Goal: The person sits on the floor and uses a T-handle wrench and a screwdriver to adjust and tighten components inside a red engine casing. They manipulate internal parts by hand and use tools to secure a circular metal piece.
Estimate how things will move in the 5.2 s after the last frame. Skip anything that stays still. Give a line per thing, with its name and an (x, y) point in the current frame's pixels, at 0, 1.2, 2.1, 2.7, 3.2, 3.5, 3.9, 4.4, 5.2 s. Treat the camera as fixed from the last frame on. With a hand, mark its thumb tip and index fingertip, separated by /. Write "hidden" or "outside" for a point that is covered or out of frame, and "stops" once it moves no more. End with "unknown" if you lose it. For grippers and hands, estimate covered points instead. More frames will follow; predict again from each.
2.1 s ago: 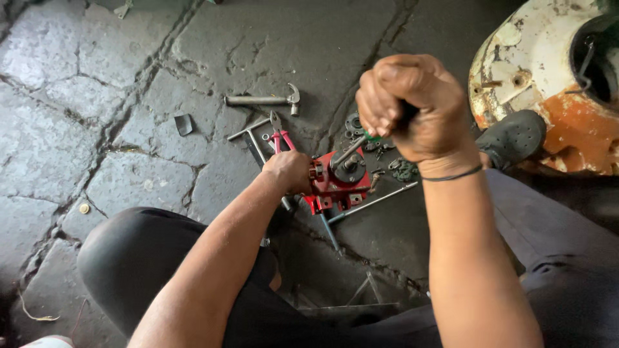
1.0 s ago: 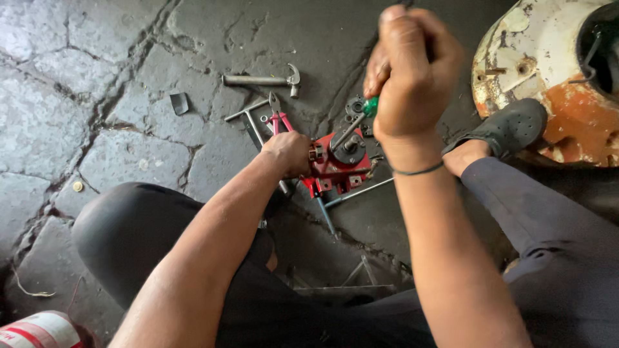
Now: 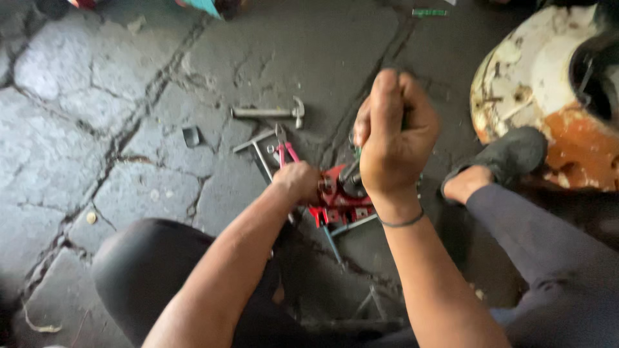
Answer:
green-handled screwdriver: (358, 156) (384, 144) (370, 145) (369, 151) (375, 145) (380, 139) (382, 139) (380, 143) (382, 147)
right hand: (381, 84)/(372, 125) (396, 87)/(392, 125) (406, 66)/(384, 110) (379, 81)/(376, 122) (396, 64)/(392, 112) (405, 58)/(392, 88) (425, 63)/(400, 91) (424, 64)/(401, 101) (430, 82)/(398, 97)

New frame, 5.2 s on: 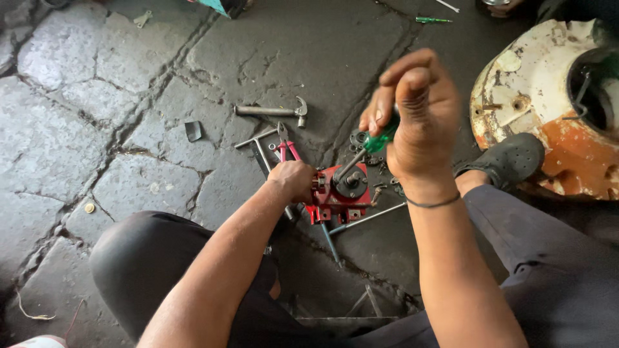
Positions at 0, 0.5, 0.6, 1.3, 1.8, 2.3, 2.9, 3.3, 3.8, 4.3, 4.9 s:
green-handled screwdriver: (372, 145) (359, 144) (359, 147) (363, 142) (359, 140) (357, 137) (361, 136) (358, 128) (361, 134) stops
right hand: (419, 82)/(390, 97) (334, 133)/(367, 89) (339, 132)/(374, 89) (350, 124)/(365, 84) (341, 118)/(363, 82) (347, 119)/(370, 75) (343, 109)/(369, 75) (343, 123)/(368, 77) (354, 114)/(375, 83) (370, 114)/(379, 79) (355, 114)/(370, 86)

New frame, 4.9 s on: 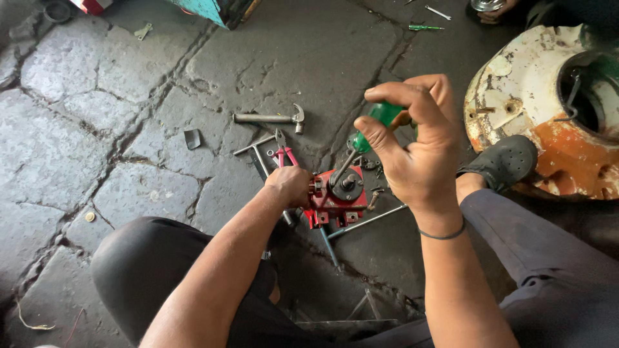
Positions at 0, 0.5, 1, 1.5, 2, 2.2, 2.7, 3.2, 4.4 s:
green-handled screwdriver: (361, 143) (363, 142) (365, 139) (372, 140) (427, 137) (404, 125) (392, 196) (386, 194) (411, 184)
right hand: (353, 122)/(367, 96) (359, 116)/(376, 89) (369, 111)/(383, 86) (387, 116)/(393, 85) (451, 107)/(476, 82) (379, 119)/(383, 119) (337, 182)/(341, 172) (337, 177)/(338, 172) (413, 140)/(415, 146)

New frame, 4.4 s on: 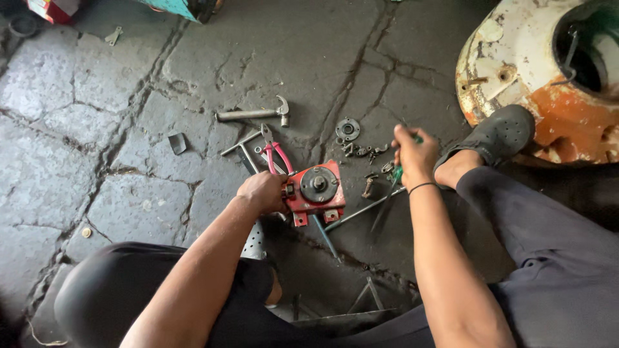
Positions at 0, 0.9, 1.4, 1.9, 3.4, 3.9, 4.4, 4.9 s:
green-handled screwdriver: (398, 174) (356, 151) (350, 133) (350, 137) (330, 146) (340, 150) (339, 150) (331, 147)
right hand: (396, 127)/(398, 133) (401, 83)/(394, 116) (357, 81)/(375, 81) (359, 83)/(379, 85) (351, 92)/(348, 104) (378, 82)/(368, 119) (374, 86)/(368, 123) (366, 83)/(348, 114)

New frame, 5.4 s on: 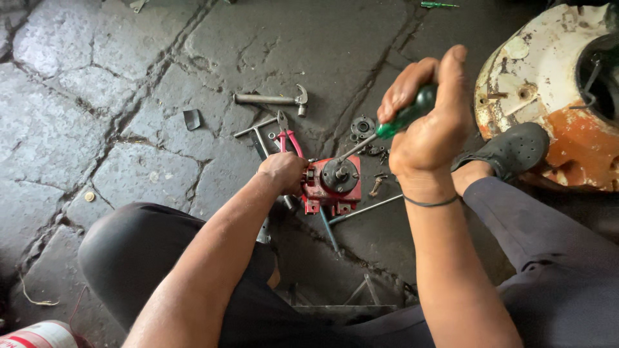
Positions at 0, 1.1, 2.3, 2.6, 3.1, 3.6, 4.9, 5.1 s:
green-handled screwdriver: (385, 130) (382, 125) (383, 125) (381, 129) (383, 128) (373, 129) (380, 128) (382, 127)
left hand: (298, 194)/(306, 172) (298, 193)/(304, 175) (340, 200)/(313, 158) (342, 203)/(315, 155) (346, 209)/(321, 157) (351, 209)/(328, 158) (348, 208)/(324, 158) (349, 207)/(322, 158)
right hand: (468, 52)/(411, 105) (402, 122)/(391, 112) (390, 114)/(409, 93) (384, 117)/(407, 94) (381, 124)/(401, 85) (385, 120)/(397, 76) (394, 119)/(401, 79) (383, 108)/(406, 92)

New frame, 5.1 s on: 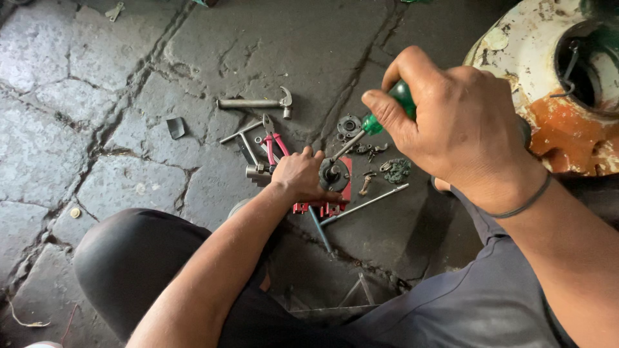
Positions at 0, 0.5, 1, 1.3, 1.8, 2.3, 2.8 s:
right hand: (371, 107)/(392, 90) (376, 109)/(401, 87) (375, 111)/(399, 87) (381, 115)/(387, 78) (378, 109)/(389, 80) (379, 110)/(392, 83) (379, 109)/(394, 88)

